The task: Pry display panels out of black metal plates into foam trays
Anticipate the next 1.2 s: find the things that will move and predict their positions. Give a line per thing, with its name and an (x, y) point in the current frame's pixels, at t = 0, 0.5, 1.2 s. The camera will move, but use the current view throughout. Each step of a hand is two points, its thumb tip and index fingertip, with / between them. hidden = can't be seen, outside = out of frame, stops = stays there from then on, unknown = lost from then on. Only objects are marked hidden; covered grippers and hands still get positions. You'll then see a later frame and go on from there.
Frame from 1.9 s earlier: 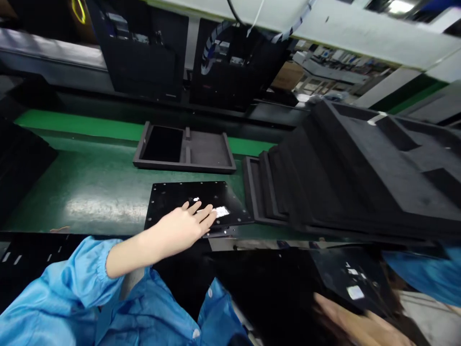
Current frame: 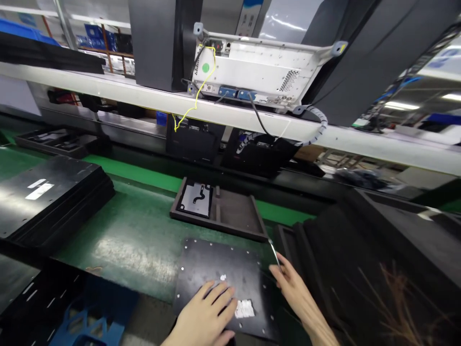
metal pry tool: (274, 254) (293, 272) hidden
left hand: (235, 338)/(239, 303) (230, 332)/(238, 303) (213, 312)/(220, 293)
right hand: (269, 265)/(270, 255) (302, 302)/(299, 278) (287, 303)/(286, 286)

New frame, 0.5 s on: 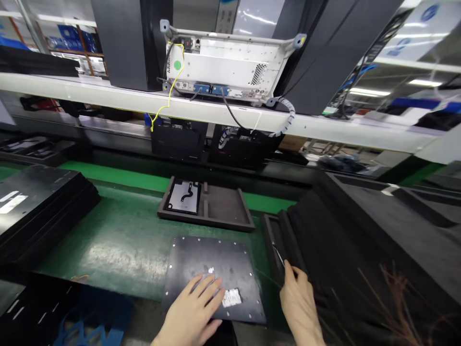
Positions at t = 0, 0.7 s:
left hand: (220, 320)/(226, 292) (202, 303)/(208, 284)
right hand: (287, 282)/(284, 260) (272, 285)/(271, 270)

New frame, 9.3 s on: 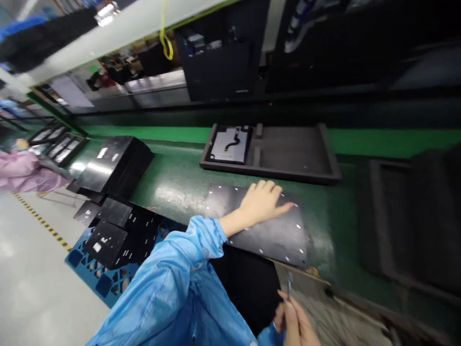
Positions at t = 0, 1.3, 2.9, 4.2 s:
metal pry tool: hidden (280, 274) (345, 254) (332, 234)
black metal plate with two adjacent labels: (256, 223) (256, 223) hidden (254, 207)

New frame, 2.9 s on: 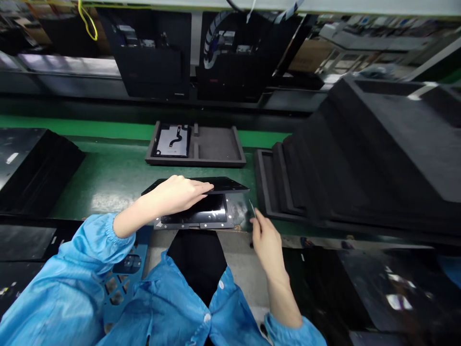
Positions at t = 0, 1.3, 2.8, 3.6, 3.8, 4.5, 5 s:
metal pry tool: (253, 210) (245, 197) stops
black metal plate with two adjacent labels: hidden (198, 188) (198, 199) (197, 199) (197, 198) (196, 194) (187, 190)
silver-backed display panel with flex cable: (196, 209) (197, 210) hidden (290, 227) (290, 228) (291, 230) (283, 231)
right hand: (254, 220)/(251, 210) (196, 210)/(186, 207) unknown

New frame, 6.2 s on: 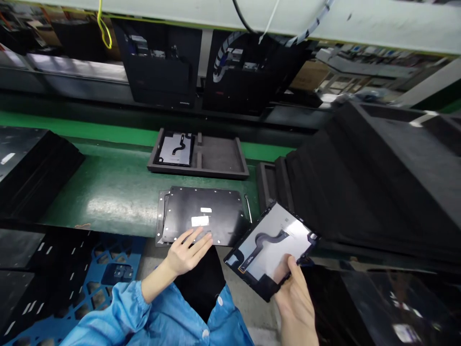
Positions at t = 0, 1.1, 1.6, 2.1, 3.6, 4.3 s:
black metal plate with two spaced labels: (11, 156) (11, 156) (11, 156) (11, 156) (38, 192) (203, 206)
silver-backed display panel with flex cable: (272, 250) (264, 252) (237, 197) (216, 153) stops
left hand: (204, 247)/(213, 242) (202, 243)/(200, 218) (202, 246)/(200, 216) (203, 245)/(201, 216) (22, 225)/(36, 196) (186, 226)/(201, 213)

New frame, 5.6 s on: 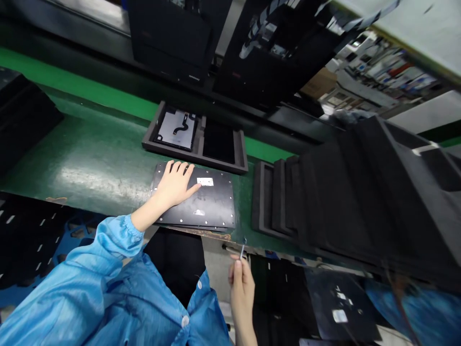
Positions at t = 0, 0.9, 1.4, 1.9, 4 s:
left hand: (200, 184)/(193, 166) (199, 188)/(194, 170) (201, 206)/(199, 178) (194, 224)/(204, 215) (190, 236)/(203, 229)

